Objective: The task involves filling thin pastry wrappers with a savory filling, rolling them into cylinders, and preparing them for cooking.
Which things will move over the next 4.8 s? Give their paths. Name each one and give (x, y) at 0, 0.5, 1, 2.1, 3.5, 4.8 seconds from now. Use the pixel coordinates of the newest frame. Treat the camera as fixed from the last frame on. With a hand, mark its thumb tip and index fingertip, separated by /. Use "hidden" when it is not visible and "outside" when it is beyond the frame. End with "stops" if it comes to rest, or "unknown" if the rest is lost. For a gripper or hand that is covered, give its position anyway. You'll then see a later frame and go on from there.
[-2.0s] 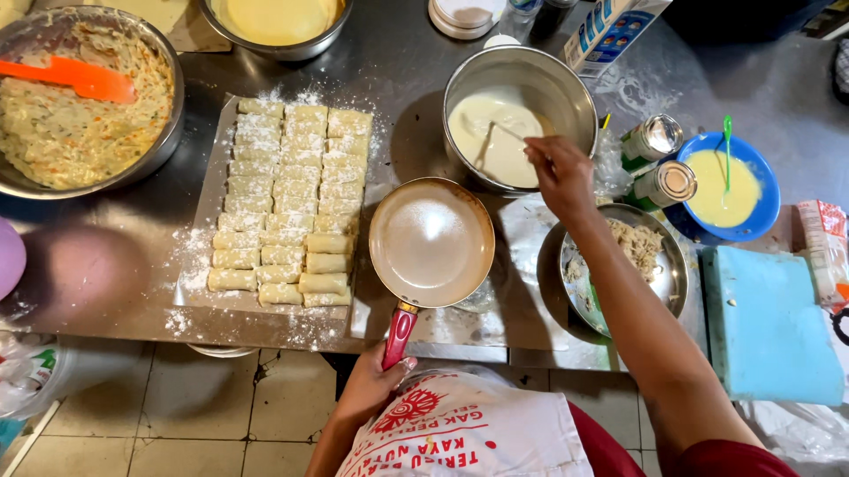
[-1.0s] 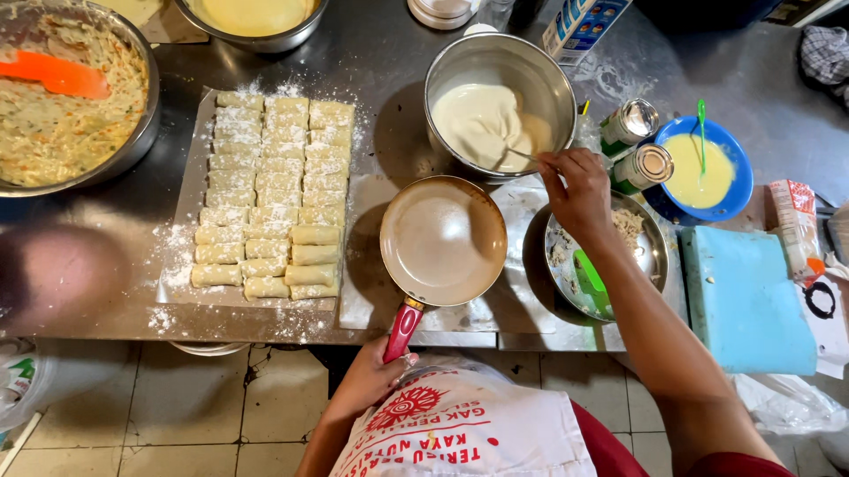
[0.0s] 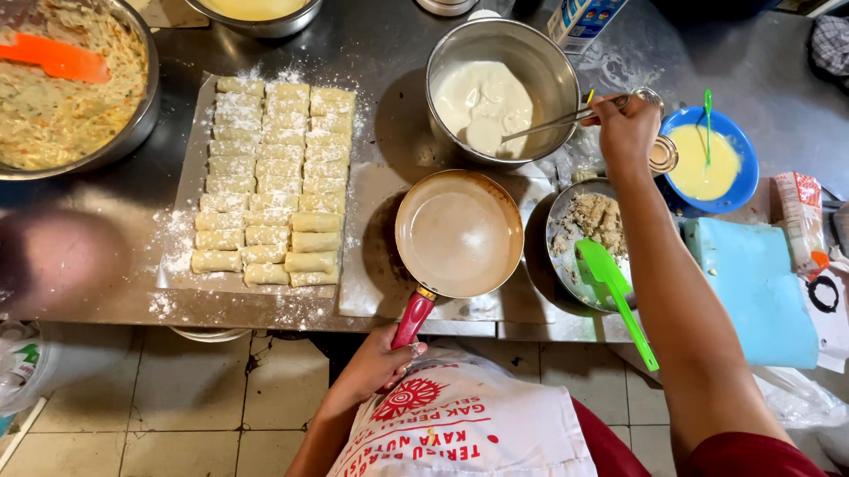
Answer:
small frying pan with red handle: (459, 236) (467, 237) (472, 242) (455, 237) (459, 275) (434, 224)
metal ladle: (547, 125) (576, 118) (557, 208) (578, 147) (554, 124) (554, 124)
left hand: (424, 349)/(418, 348) (434, 352)/(427, 351) (439, 355)/(434, 357) (432, 356)/(426, 354) (416, 385)/(422, 403) (409, 355)/(408, 364)
right hand: (597, 97)/(589, 104) (643, 80)/(637, 96) (613, 180)/(607, 182) (663, 158)/(652, 153) (651, 219)/(631, 219) (661, 235)/(643, 232)

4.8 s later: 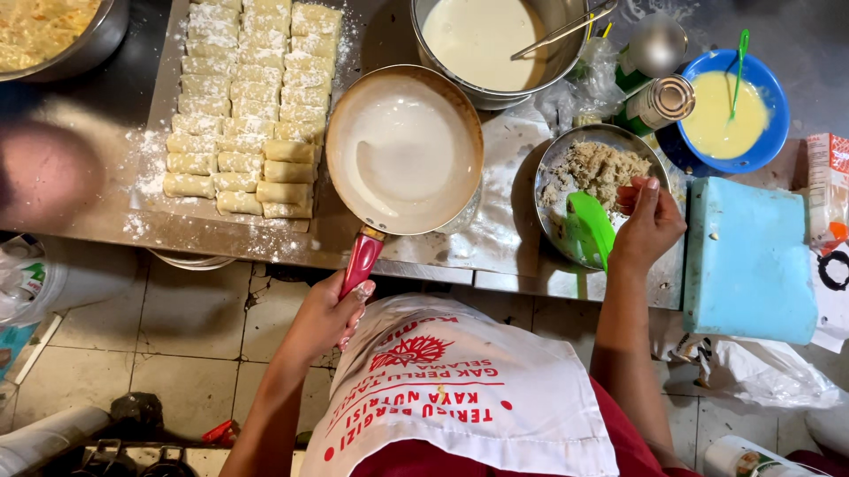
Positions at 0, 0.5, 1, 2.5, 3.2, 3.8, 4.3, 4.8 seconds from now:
small frying pan with red handle: (403, 152) (389, 171) (416, 163) (416, 256) outside outside outside hidden
left hand: (367, 287)/(366, 297) (360, 301)/(359, 316) (373, 306)/(368, 314) (404, 407)/(391, 415) outside outside outside (270, 412)/(275, 407)
right hand: (653, 181)/(634, 178) (650, 177)/(631, 176) (655, 178)/(635, 178) (655, 167)/(633, 168) (358, 216)/(352, 218) (149, 398)/(159, 395) (202, 164)/(211, 164) (355, 279)/(356, 282)

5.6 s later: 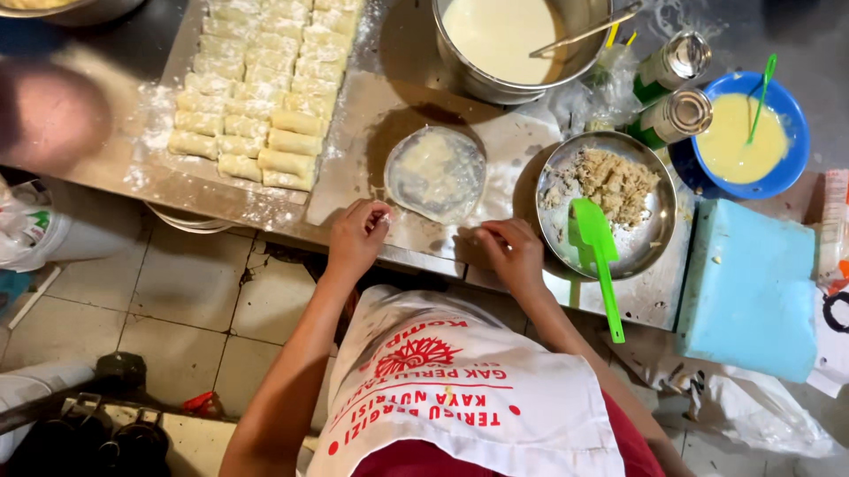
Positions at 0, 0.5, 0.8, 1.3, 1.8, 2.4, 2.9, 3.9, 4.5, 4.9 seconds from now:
left hand: (387, 219)/(388, 212) (402, 213)/(401, 207) (388, 193)/(388, 186) (424, 130)/(425, 120) (440, 139)/(440, 131) (437, 141)/(443, 136) (429, 143)/(434, 138) (421, 139)/(426, 134) (395, 151)/(396, 142) (386, 152)/(388, 139)
right hand: (476, 231)/(480, 227) (435, 225)/(439, 215) (476, 194)/(481, 191) (482, 178)/(494, 172) (464, 144)/(470, 132) (456, 152)/(460, 128) (471, 168)/(470, 160) (463, 152)/(463, 147) (474, 169)/(477, 162) (524, 194)/(528, 186)

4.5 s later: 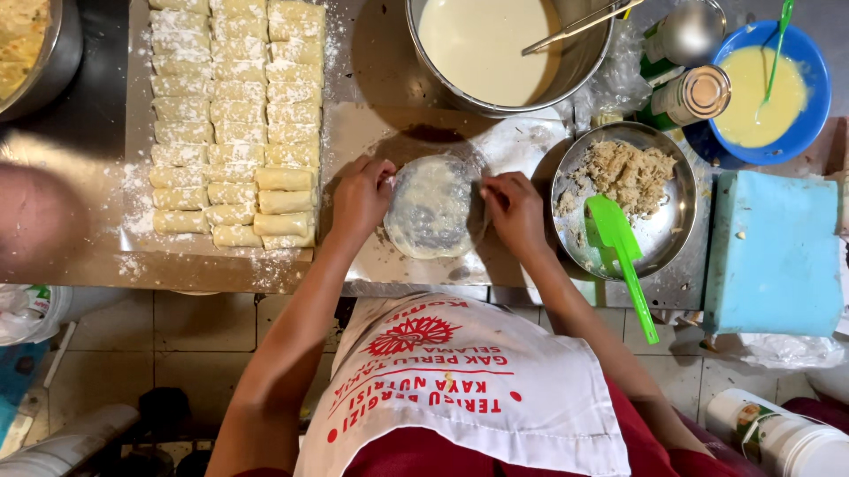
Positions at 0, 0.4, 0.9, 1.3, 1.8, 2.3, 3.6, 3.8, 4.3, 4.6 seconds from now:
green plastic spatula: (621, 256) (621, 256) (633, 252) stops
left hand: (393, 185)/(393, 175) (386, 192)/(386, 179) (374, 224)/(379, 216) (372, 226)/(376, 217) stops
right hand: (481, 192)/(483, 184) (539, 215)/(543, 207) (634, 262)/(640, 248) (637, 264)/(636, 254) (637, 270)/(637, 260) (630, 270)/(630, 261) (571, 235)/(573, 195) (568, 222)/(562, 197) (565, 214)/(559, 202) (585, 213)/(585, 196)

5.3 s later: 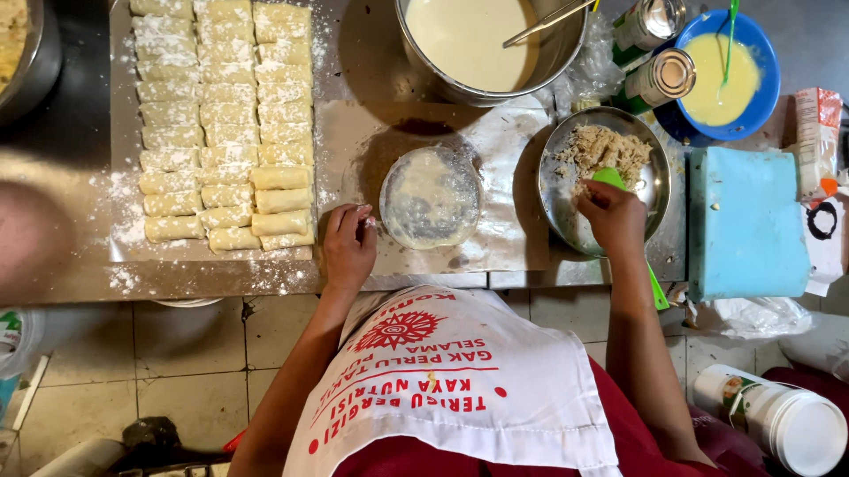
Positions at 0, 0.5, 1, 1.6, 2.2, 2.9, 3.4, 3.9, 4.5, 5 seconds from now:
small portion of savory filling: (580, 193) (425, 212) stops
left hand: (367, 220)/(369, 208) (415, 225)/(409, 200) (416, 226)/(418, 213) (414, 221)/(416, 213) (414, 221)/(415, 215) (414, 224)/(415, 210) (418, 224)/(420, 207) (410, 220)/(410, 211) stops
right hand: (573, 203)/(578, 184) (437, 222)/(429, 203) (438, 224)/(432, 206) (438, 219)/(432, 206) (440, 217)/(434, 207) (430, 223)/(429, 208) (435, 221)/(438, 203) (434, 217)/(434, 205) (430, 221)/(431, 210) (429, 216)/(431, 213)

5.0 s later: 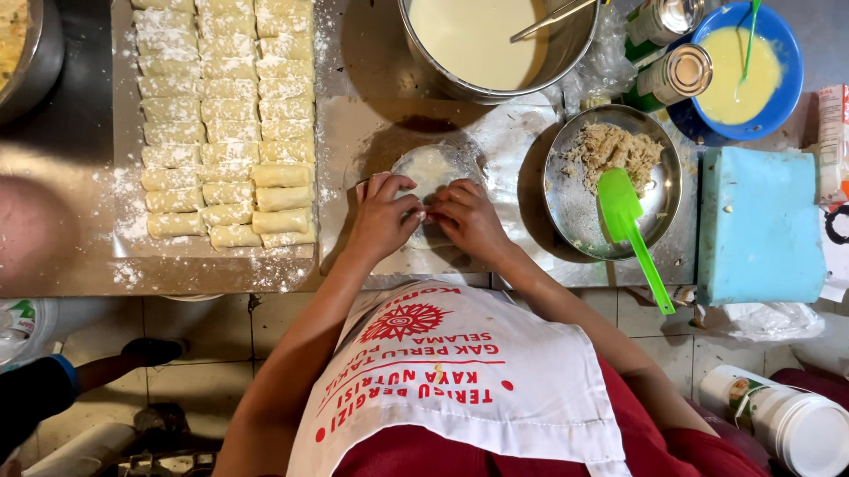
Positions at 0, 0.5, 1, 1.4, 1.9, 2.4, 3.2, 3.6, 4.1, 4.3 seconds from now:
left hand: (418, 216)/(416, 211) (415, 223)/(417, 210) (420, 221)/(422, 208) (408, 216)/(413, 204) (421, 223)/(422, 206) (421, 217)/(421, 212) (417, 237)/(413, 232) (414, 217)/(413, 218) stops
right hand: (431, 216)/(433, 213) (428, 225)/(430, 212) (440, 222)/(441, 208) (442, 219)/(441, 204) (430, 220)/(432, 207) (433, 220)/(437, 212) (441, 233)/(441, 223) (429, 218)/(429, 213) (425, 219)/(426, 212) (420, 220)/(423, 210)

